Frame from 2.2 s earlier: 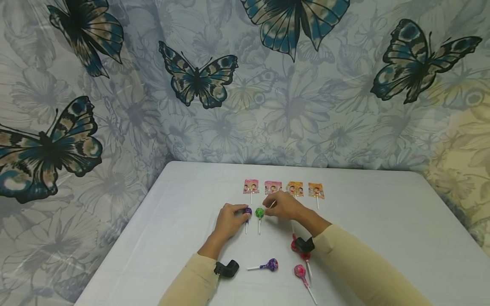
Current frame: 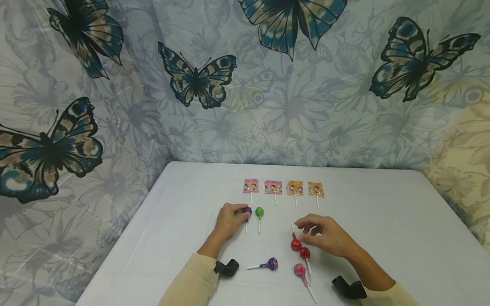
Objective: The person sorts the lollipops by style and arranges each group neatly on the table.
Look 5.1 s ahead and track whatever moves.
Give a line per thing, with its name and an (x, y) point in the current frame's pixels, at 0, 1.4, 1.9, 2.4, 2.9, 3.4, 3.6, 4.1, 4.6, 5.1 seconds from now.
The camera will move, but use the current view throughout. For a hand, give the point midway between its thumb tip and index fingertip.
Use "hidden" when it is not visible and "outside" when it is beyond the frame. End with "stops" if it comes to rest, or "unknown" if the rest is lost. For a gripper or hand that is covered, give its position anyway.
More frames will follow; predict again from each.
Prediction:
red round lollipop: (296, 241) (295, 241) (297, 237) (298, 231) (298, 228) (300, 226) (298, 224) (291, 218) (282, 215) (277, 215)
right hand: (304, 233) (299, 247) (302, 238) (302, 235) (306, 230) (305, 224) (304, 220) (296, 213) (287, 211) (282, 212)

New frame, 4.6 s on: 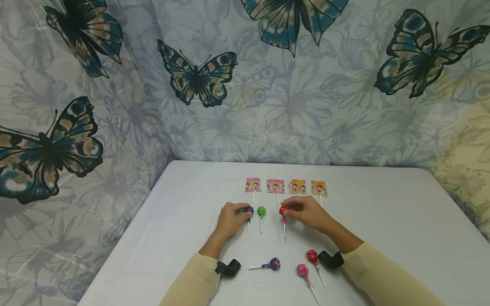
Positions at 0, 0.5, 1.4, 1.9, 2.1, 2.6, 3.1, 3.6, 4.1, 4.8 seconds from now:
right hand: (289, 211) (284, 211) (282, 213) (281, 212) (281, 212) (282, 212) (286, 211) (294, 211) (304, 218) (312, 231)

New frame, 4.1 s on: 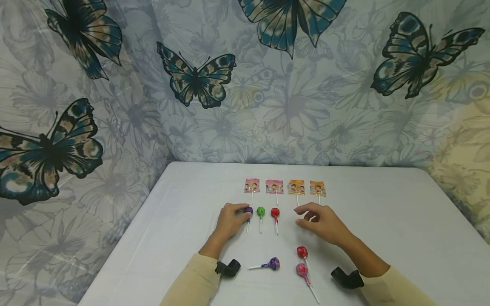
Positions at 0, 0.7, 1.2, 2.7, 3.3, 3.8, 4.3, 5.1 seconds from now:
red round lollipop: (303, 255) (303, 255) (303, 255) (304, 256) (305, 252) (305, 247) (306, 238) (299, 222)
right hand: (303, 218) (311, 230) (308, 240) (306, 256) (307, 251) (308, 244) (310, 235) (303, 220)

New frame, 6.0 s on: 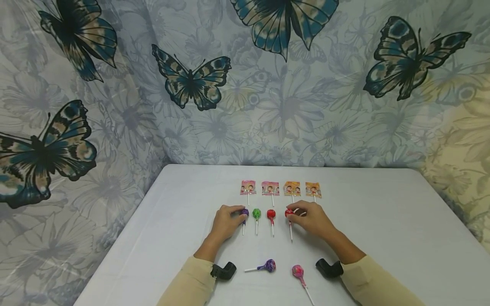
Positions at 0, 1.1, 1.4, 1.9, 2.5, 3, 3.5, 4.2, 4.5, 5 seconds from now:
right hand: (294, 214) (291, 215) (290, 215) (291, 215) (291, 214) (292, 214) (299, 213) (305, 218) (309, 224) (309, 240)

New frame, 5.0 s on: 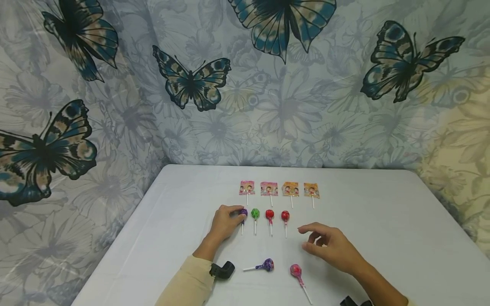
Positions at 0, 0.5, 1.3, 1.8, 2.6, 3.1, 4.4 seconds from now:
pink round lollipop: (298, 275) (298, 275) (297, 274) (297, 274) (298, 271) (298, 269) (306, 237)
right hand: (307, 239) (301, 258) (300, 274) (299, 274) (300, 270) (299, 268) (309, 233)

